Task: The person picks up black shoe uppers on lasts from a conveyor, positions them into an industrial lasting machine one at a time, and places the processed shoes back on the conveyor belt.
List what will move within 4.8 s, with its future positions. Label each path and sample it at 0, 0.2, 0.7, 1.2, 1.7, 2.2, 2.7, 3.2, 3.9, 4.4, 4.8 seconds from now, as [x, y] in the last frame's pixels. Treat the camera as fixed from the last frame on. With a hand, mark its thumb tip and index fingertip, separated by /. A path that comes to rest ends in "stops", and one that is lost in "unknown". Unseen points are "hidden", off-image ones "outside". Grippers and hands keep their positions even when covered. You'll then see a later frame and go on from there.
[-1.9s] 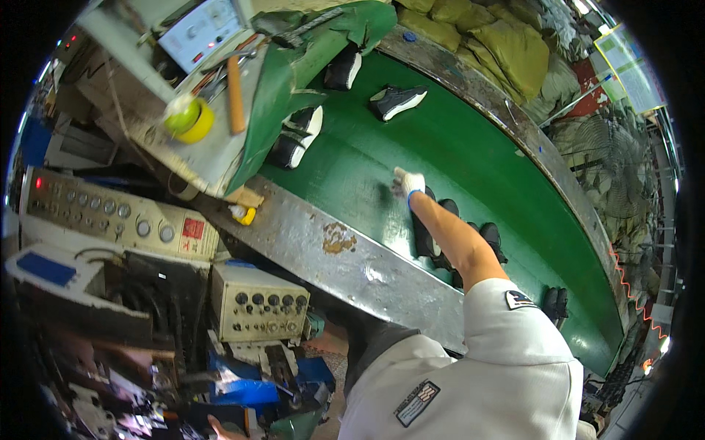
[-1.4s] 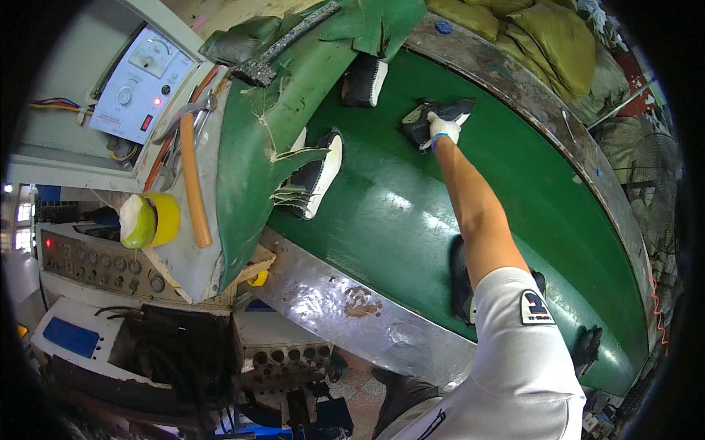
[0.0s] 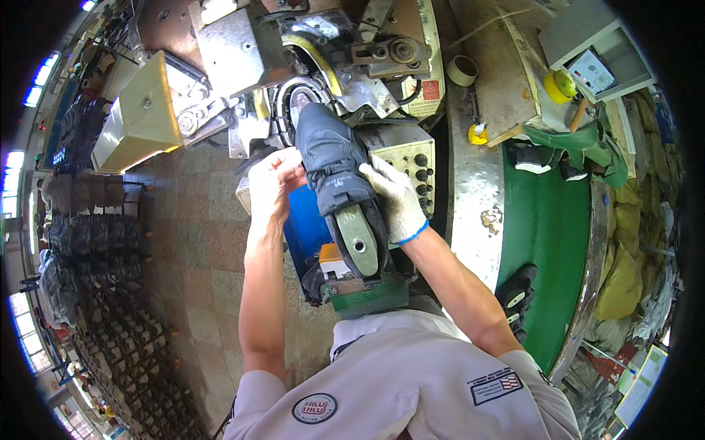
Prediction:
black shoe upper on last: [339, 185] [319, 163] [310, 149] [313, 152] [312, 154] [319, 173] [319, 173] [319, 173] [329, 154] [527, 281] [537, 311]
black shoe upper on last: [314, 283] [314, 283] [314, 283] [314, 283] [314, 283] [328, 280] [277, 287] [453, 237] [531, 273] [520, 271] [520, 271]
left hand: [298, 156]/[299, 152] [280, 145]/[275, 132] [283, 154]/[313, 150] [285, 159]/[309, 153] [290, 157]/[318, 154] [341, 262]/[334, 255] [283, 287]/[280, 278] [371, 242]/[352, 218] [320, 173]/[318, 176] [499, 266]/[504, 281] [404, 223]/[397, 211]
right hand: [367, 172]/[356, 154] [346, 156]/[338, 141] [339, 139]/[331, 135] [338, 149]/[333, 146] [344, 139]/[332, 145] [450, 197]/[434, 191] [443, 242]/[434, 223] [447, 301]/[454, 250] [521, 273]/[528, 278] [559, 263]/[548, 246] [560, 284]/[550, 292]

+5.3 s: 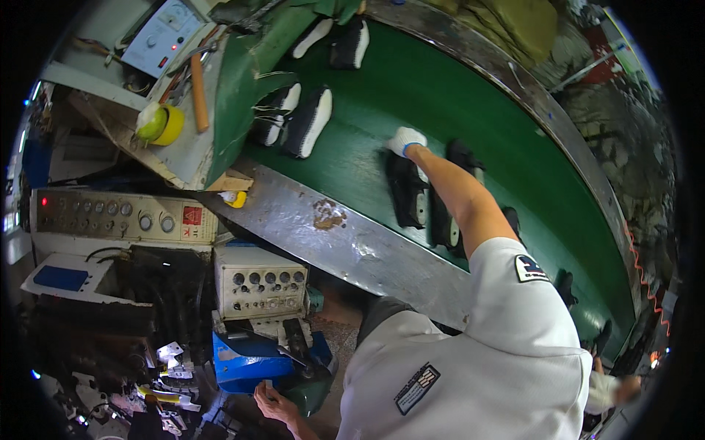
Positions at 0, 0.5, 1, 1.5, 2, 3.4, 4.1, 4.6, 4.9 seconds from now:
black shoe upper on last: [307, 122] [314, 122] [269, 315] [224, 398] [198, 396] [205, 378] [212, 386] [208, 395] [221, 396]
black shoe upper on last: [275, 113] [275, 113] [275, 113] [275, 113] [275, 113] [275, 113] [275, 113] [275, 113] [289, 124]
left hand: [267, 388]/[264, 385] [270, 390]/[266, 387] [232, 366]/[232, 353] [208, 392]/[209, 388] [200, 398]/[197, 390] [217, 378]/[218, 371] [210, 397]/[212, 383] [212, 389]/[209, 394] [219, 397]/[212, 399]
right hand: [390, 142]/[400, 140] [302, 134]/[325, 128] [286, 285]/[272, 297] [221, 375]/[218, 368] [197, 378]/[190, 370] [203, 367]/[209, 365] [207, 357]/[217, 353] [317, 193]/[317, 199] [297, 137]/[308, 137]

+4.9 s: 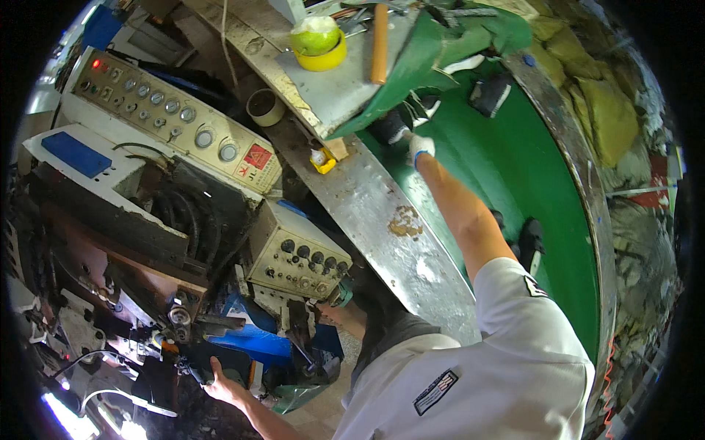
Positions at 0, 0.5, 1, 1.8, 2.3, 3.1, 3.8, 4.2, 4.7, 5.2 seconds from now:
black shoe upper on last: [215, 363] [196, 356] [195, 364] [266, 398] [266, 398] [266, 398] [276, 361] [275, 382] [267, 424] [435, 279]
black shoe upper on last: [401, 119] [394, 132] [376, 271] [201, 378] [193, 366] [196, 361] [202, 366] stops
left hand: [214, 363]/[202, 362] [214, 352]/[201, 357] [230, 368]/[201, 362] [187, 350]/[190, 343] [193, 354]/[200, 343] [202, 347]/[213, 337] [284, 338]/[262, 337] [267, 371]/[261, 365] [229, 410]/[228, 390] [378, 296]/[369, 280]
right hand: [399, 134]/[406, 138] [403, 112]/[398, 114] [369, 255]/[363, 251] [207, 357]/[201, 342] [199, 337]/[197, 334] [201, 333]/[207, 341] [308, 306]/[294, 297] [298, 328]/[291, 317] [253, 406]/[245, 388] [430, 244]/[422, 247]

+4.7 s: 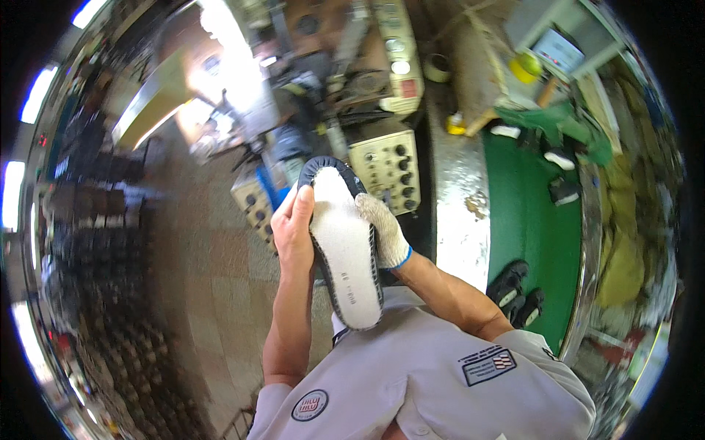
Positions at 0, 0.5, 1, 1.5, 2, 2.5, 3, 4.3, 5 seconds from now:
black shoe upper on last: [342, 242] [494, 246] [511, 272] stops
black shoe upper on last: [564, 191] [564, 191] [564, 191] [562, 191] [518, 200] [396, 198] [331, 173] [297, 138] [299, 140]
left hand: [310, 196]/[316, 184] [473, 215]/[462, 207] [426, 240]/[424, 238] [412, 250]/[408, 253] [448, 192]/[442, 188] [372, 155]/[374, 141] [300, 154]/[301, 150] [274, 137]/[298, 137] [280, 152]/[295, 145]
right hand: [362, 203]/[338, 194] [507, 216]/[494, 220] [542, 219]/[541, 228] [558, 197]/[556, 205] [518, 220]/[501, 203] [405, 182]/[389, 176] [358, 158]/[346, 154] [322, 126]/[312, 130] [322, 131]/[315, 140]

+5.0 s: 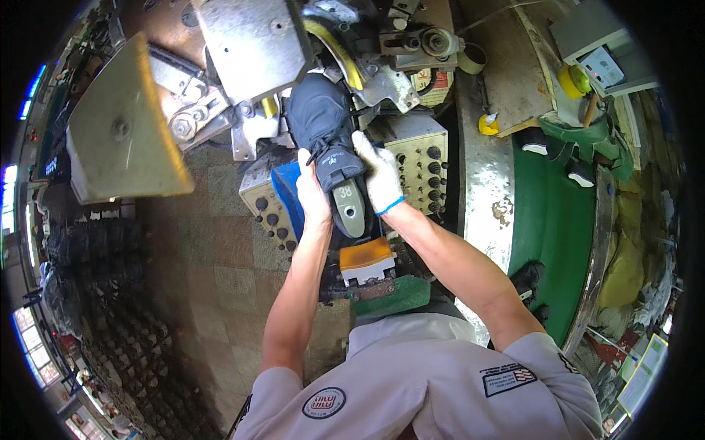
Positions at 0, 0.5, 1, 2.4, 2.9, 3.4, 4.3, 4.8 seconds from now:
black shoe upper on last: [329, 282] [329, 282] [329, 282] [299, 325] [474, 255] [521, 262] [516, 266] [516, 266]
black shoe upper on last: [331, 152] [337, 152] [344, 170] [344, 170] [344, 170] hidden hidden hidden
black shoe upper on last: [534, 143] [534, 143] [534, 143] [534, 143] [534, 143] [534, 143] [538, 174] [564, 223]
left hand: [301, 159]/[318, 148] [306, 158]/[332, 154] [301, 183]/[313, 182] [269, 336]/[282, 320] [481, 236]/[474, 236] [456, 257]/[448, 249] [458, 256]/[452, 250] [566, 206]/[559, 191]
right hand: [358, 138]/[348, 149] [359, 135]/[354, 157] [411, 144]/[394, 148] [433, 284]/[408, 249] [519, 237]/[495, 221] [533, 230]/[536, 235] [533, 173]/[525, 175] [525, 256]/[554, 238]

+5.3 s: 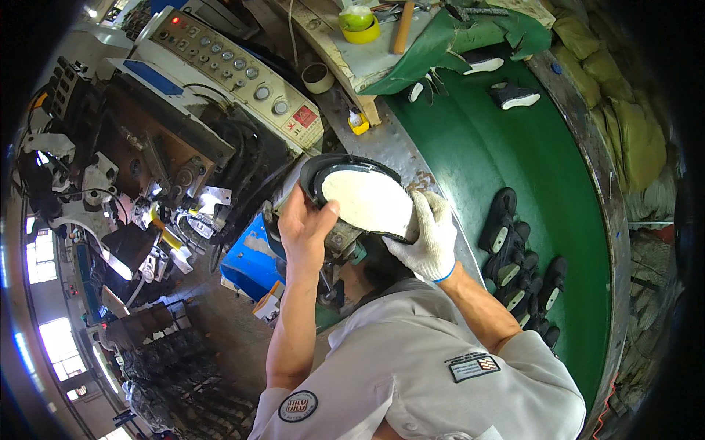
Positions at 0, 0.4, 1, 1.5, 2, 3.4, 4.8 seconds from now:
black shoe upper on last: [361, 198] [323, 187] [313, 257] [319, 256] [322, 255] [246, 270] [207, 251]
left hand: [341, 202]/[324, 170] [337, 214]/[321, 191] [276, 258]/[290, 249] [282, 249]/[295, 246] [285, 244]/[299, 242] [223, 259]/[226, 246] [205, 256]/[218, 248]
right hand: [395, 239]/[415, 193] [359, 228]/[372, 179] outside outside outside [267, 241]/[259, 253] [219, 228]/[220, 230]

